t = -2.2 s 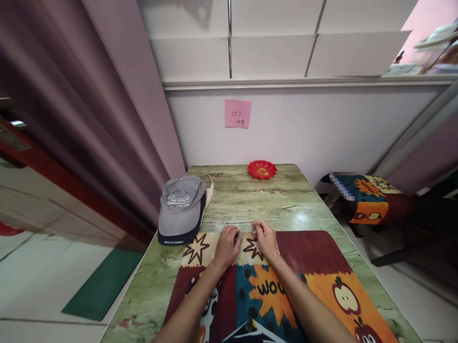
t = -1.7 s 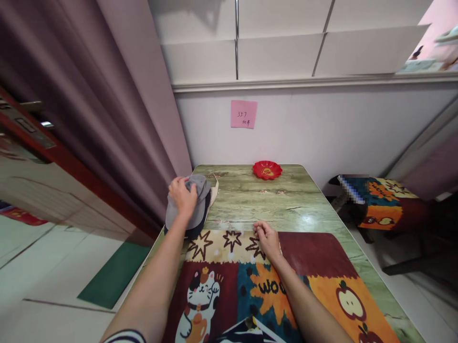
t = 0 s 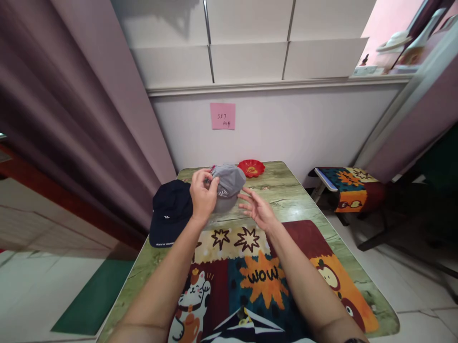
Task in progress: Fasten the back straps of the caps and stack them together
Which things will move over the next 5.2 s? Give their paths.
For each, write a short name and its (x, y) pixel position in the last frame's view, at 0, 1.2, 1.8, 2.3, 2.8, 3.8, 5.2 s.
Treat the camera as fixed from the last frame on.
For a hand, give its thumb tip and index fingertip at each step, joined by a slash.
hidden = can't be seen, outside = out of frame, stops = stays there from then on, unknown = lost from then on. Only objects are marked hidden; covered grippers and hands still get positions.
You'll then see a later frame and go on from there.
gray baseball cap: (226, 185) (231, 222) (239, 231) (239, 234) (239, 226) stops
left hand: (217, 179)/(214, 182) (223, 246)/(224, 243) (238, 238)/(233, 232) (230, 228)/(227, 226) (234, 232)/(233, 229) (233, 231)/(232, 223) (236, 234)/(235, 226)
right hand: (250, 192)/(243, 190) (244, 215)/(244, 216) (256, 238)/(253, 229) (248, 225)/(247, 223) (238, 230)/(238, 229) (244, 225)/(241, 227) (240, 230)/(240, 235)

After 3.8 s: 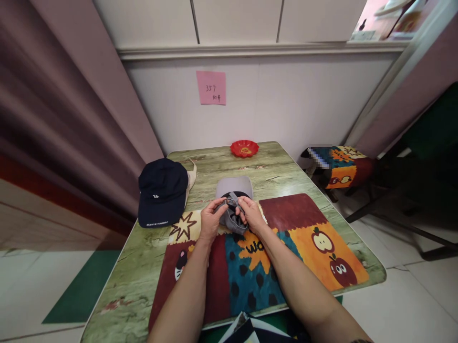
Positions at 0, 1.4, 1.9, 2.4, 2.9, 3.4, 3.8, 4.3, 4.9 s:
left hand: (227, 205)/(225, 199) (230, 208)/(229, 201) (230, 209)/(229, 202) (232, 211)/(231, 206) (229, 207)/(229, 212) (228, 208)/(228, 211) (221, 208)/(221, 213) (224, 207)/(224, 205) (220, 201)/(220, 201)
right hand: (239, 199)/(236, 202) (234, 204)/(234, 209) (235, 203)/(235, 209) (234, 204)/(235, 210) (235, 203)/(234, 209) (228, 213)/(227, 206) (228, 213)/(228, 206) (232, 213)/(230, 201) (247, 204)/(244, 201)

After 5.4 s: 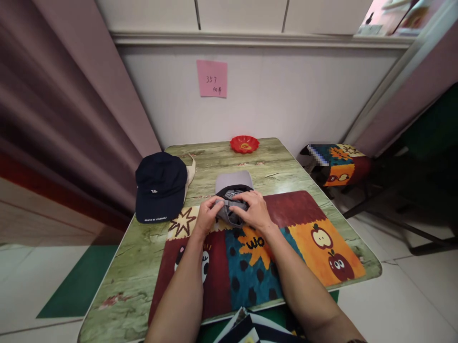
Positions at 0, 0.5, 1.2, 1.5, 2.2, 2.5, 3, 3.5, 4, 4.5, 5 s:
left hand: (224, 203)/(226, 205) (226, 205)/(227, 205) (228, 211)/(229, 208) stops
right hand: (233, 206)/(234, 201) (231, 205)/(227, 197) (236, 203)/(233, 204) (236, 204)/(232, 202) (236, 207)/(239, 210) (236, 208)/(238, 211) (237, 210)/(239, 212) (235, 212)/(239, 213) (234, 211)/(235, 213) (233, 208)/(233, 208) (232, 208)/(233, 210)

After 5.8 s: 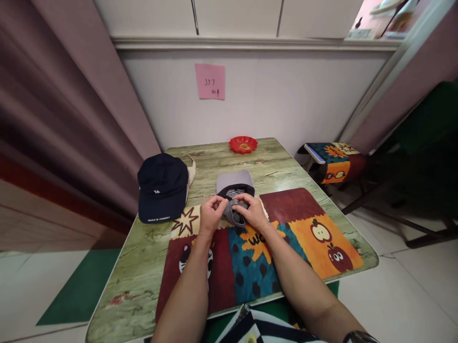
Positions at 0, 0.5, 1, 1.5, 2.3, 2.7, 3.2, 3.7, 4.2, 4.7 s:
right hand: (233, 207)/(233, 201) (233, 208)/(233, 202) (233, 207)/(232, 201) (234, 207)/(232, 199) (231, 210)/(230, 204) (230, 210)/(229, 204) (230, 209)/(229, 204) (232, 208)/(228, 204) (231, 209)/(230, 197) (245, 197)/(238, 196)

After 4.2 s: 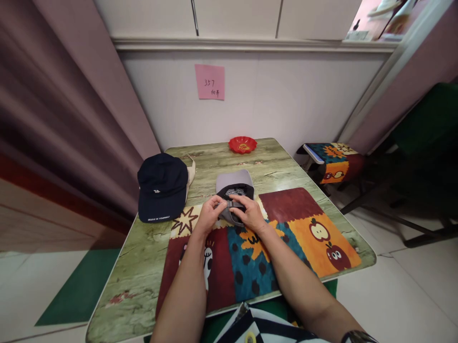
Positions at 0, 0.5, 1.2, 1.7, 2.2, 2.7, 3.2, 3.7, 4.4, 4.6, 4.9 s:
gray baseball cap: (235, 195) (233, 196) (233, 199) (233, 199) (235, 201) (233, 188) (235, 190) (237, 198) (236, 203) (217, 189) (215, 191)
left hand: (228, 203)/(224, 206) (221, 199)/(224, 199) (217, 196)/(219, 195) (205, 205)/(206, 193) (216, 205)/(221, 195) (206, 191)/(210, 188) (204, 190)/(206, 187) (223, 197)/(218, 190) (221, 198)/(222, 197) (204, 194)/(205, 188) (208, 196)/(207, 188)
right hand: (231, 209)/(230, 196) (245, 197)/(238, 195) (252, 194)/(247, 189) (260, 198)/(252, 182) (252, 196)/(248, 192) (258, 191)/(257, 195) (264, 183)/(260, 187) unknown

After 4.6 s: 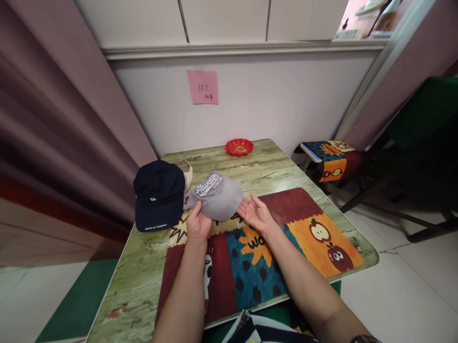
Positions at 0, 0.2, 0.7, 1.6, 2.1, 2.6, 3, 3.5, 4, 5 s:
gray baseball cap: (214, 194) (212, 197) (223, 189) (276, 169) stops
navy baseball cap: (159, 195) (159, 195) (159, 195) (159, 195) (159, 195) (159, 195) (159, 195) (159, 195) (162, 195) (195, 179)
left hand: (201, 200)/(202, 193) (205, 202)/(204, 193) (219, 202)/(220, 201) (216, 203)/(217, 201) (216, 204)/(217, 201) (216, 203)/(217, 202) (217, 204)/(217, 204) (194, 196)/(191, 196) (160, 183)/(143, 181) (180, 158)/(177, 159)
right hand: (249, 193)/(240, 195) (238, 202)/(235, 201) (246, 190)/(247, 186) (288, 179)/(291, 178) (286, 181)/(290, 183) unknown

